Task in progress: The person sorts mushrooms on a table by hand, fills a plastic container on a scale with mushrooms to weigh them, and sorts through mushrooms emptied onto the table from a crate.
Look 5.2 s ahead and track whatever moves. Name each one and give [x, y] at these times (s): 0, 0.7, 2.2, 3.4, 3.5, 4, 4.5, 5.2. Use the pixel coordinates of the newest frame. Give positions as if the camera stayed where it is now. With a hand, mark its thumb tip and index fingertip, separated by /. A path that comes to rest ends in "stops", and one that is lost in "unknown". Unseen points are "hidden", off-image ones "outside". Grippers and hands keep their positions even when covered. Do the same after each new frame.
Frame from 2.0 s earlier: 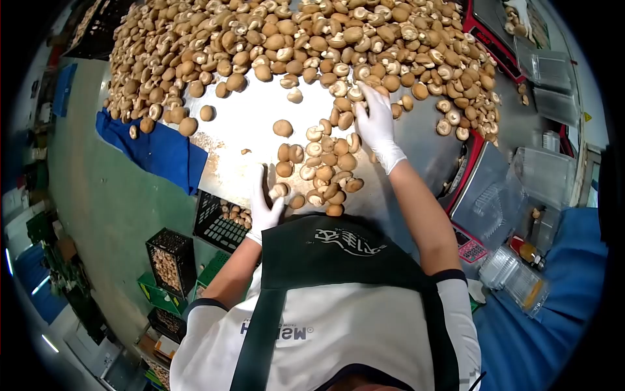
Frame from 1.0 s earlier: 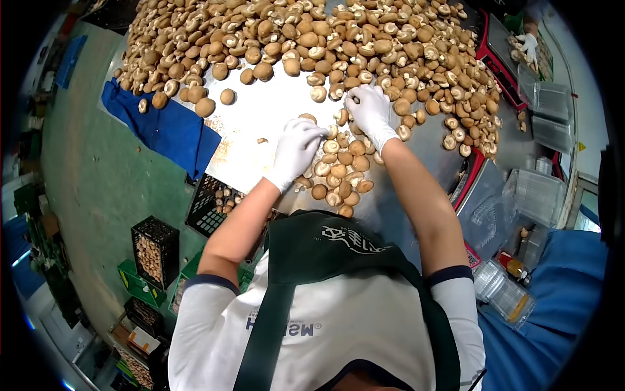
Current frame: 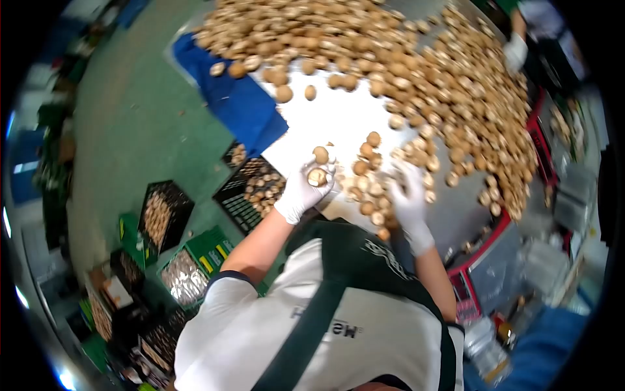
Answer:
bunch of brown mushrooms: [373, 191] [381, 199] [395, 183] [397, 176] stops
small handful of brown mushrooms: hidden hidden [387, 208] [374, 209] [340, 193] hidden hidden hidden
left hand: [307, 156]/[325, 155] [354, 203]/[350, 183] [387, 205]/[395, 198] [375, 199]/[385, 199] [338, 180]/[347, 178] [219, 137]/[228, 135] [397, 103]/[411, 105] [393, 276]/[400, 277]
right hand: [393, 180]/[394, 162] [384, 236]/[401, 221] [398, 212]/[404, 198] [391, 223]/[400, 204] [392, 222]/[399, 203] [459, 222]/[460, 205] [546, 310]/[557, 298] [307, 345]/[319, 338]

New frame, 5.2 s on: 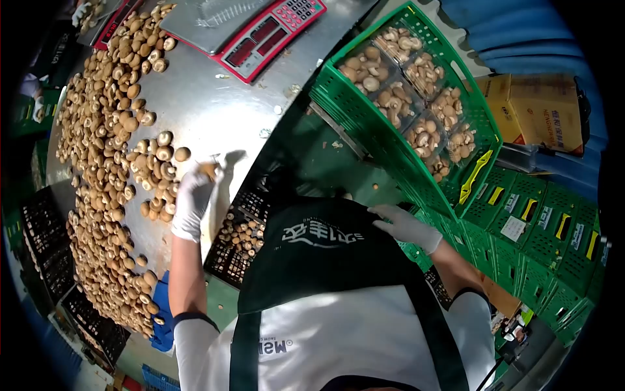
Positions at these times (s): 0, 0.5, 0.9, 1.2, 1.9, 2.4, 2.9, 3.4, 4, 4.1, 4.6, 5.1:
brown mushroom with pale stem: hidden hidden hidden hidden hidden hidden [228, 201] [185, 212] hidden hidden hidden hidden
left hand: [206, 179]/[215, 160] [341, 254]/[333, 253] [373, 288]/[369, 289] [332, 263]/[326, 260] [308, 257]/[307, 257] [261, 244]/[264, 242] [211, 201]/[233, 186] [188, 206]/[176, 208] [187, 188]/[148, 209] [188, 189]/[148, 208] [186, 192]/[152, 210] [164, 201]/[153, 205]
right hand: [376, 227]/[370, 207] [389, 234]/[393, 231] [453, 255]/[451, 256] [393, 238]/[394, 236] [382, 218]/[382, 219] [356, 198]/[355, 190] [267, 153]/[256, 145] [215, 152]/[197, 136] [174, 175]/[138, 161] [176, 175]/[139, 164] [180, 175]/[146, 157] [180, 177]/[149, 156]

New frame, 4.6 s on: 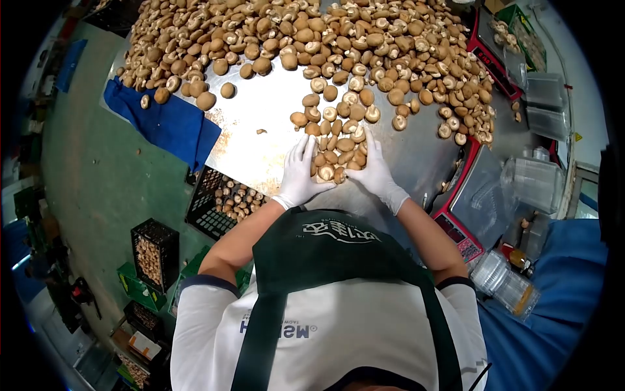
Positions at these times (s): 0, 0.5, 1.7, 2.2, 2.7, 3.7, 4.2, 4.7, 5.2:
round tan mushroom: hidden hidden hidden [303, 144] [297, 130] hidden hidden hidden hidden
white-stemmed mushroom: hidden hidden hidden hidden hidden [302, 96] [273, 113] hidden hidden
small handful of mushrooms: hidden hidden hidden hidden hidden hidden [381, 99] [381, 122] [344, 104]
left hand: [331, 182]/[311, 137] [320, 151]/[316, 138] [334, 186]/[323, 137] [309, 159]/[302, 135] [305, 136]/[293, 118] [298, 95]/[300, 89] [264, 109]/[272, 107] [285, 95]/[288, 94] [311, 91]/[308, 85]
right hand: [348, 173]/[368, 128] [346, 172]/[369, 134] [333, 192]/[355, 142] [325, 183]/[345, 140] [334, 177]/[355, 141] [371, 128]/[370, 116] [385, 102]/[381, 99] [384, 125]/[386, 115] [344, 111]/[344, 93]

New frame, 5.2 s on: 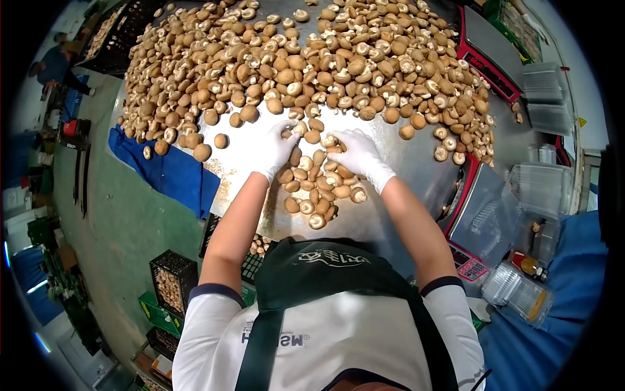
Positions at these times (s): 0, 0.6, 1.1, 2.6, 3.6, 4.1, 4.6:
pair of tan mushrooms: [294, 130] [295, 125] [273, 157] [303, 204] hidden hidden hidden
small handful of mushrooms: [332, 145] [339, 150] [346, 137] hidden hidden hidden hidden
tan mushroom: hidden hidden hidden hidden [384, 182] [429, 229] [458, 237]
tan mushroom: hidden hidden hidden hidden hidden [427, 224] [458, 218]
left hand: [299, 135]/[295, 128] [302, 132]/[298, 119] [258, 153]/[277, 146] [293, 207]/[304, 190] [304, 150]/[302, 137] [394, 238]/[400, 221] [311, 231]/[282, 196]
right hand: [332, 153]/[331, 133] [338, 161]/[339, 140] [338, 147]/[347, 133] [306, 217]/[303, 186] [407, 178]/[386, 166] [425, 237]/[438, 220] [485, 207]/[495, 194]

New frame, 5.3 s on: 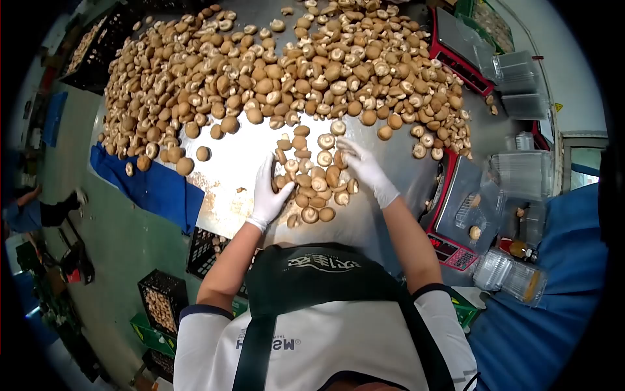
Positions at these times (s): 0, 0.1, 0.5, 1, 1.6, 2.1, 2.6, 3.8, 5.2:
pale mushroom: hidden hidden hidden hidden [334, 155] [367, 193] [483, 228] [460, 221] [460, 221]
left hand: [293, 184]/[269, 154] [293, 191]/[268, 157] [310, 238]/[280, 195] [300, 215]/[282, 187] [269, 215]/[247, 196] [277, 200]/[274, 183] [272, 176]/[273, 169] [267, 154]/[261, 136] [269, 140]/[260, 129]
right hand: [344, 154]/[339, 139] [346, 161]/[343, 143] [335, 190]/[346, 163] [325, 191]/[326, 173] [343, 152]/[330, 147] [374, 185]/[362, 183] [482, 223]/[487, 213] [339, 153]/[342, 136] [336, 150]/[327, 133]

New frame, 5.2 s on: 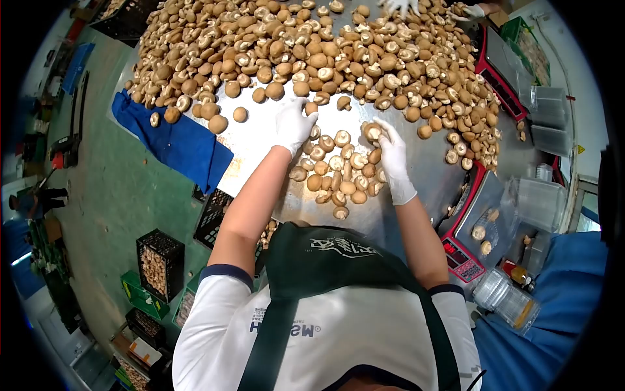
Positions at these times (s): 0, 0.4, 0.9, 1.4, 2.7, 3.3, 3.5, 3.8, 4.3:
bunch of brown mushrooms: [338, 170] [338, 170] [344, 170] [333, 172] [344, 154] [336, 163] [323, 177] [271, 217] [236, 221]
left hand: [314, 114]/[306, 101] [302, 126]/[300, 108] [321, 158]/[308, 124] [322, 196]/[297, 157] [313, 175]/[315, 152] [335, 163]/[333, 144] [320, 173]/[314, 156] [258, 202]/[250, 193] [204, 243]/[212, 239]
right hand: [379, 137]/[373, 119] [382, 156]/[380, 141] [373, 198]/[393, 174] [324, 215]/[349, 171] [376, 188]/[401, 145] [344, 185]/[340, 135] [329, 195]/[322, 151] [283, 223]/[261, 193] [350, 200]/[348, 174]

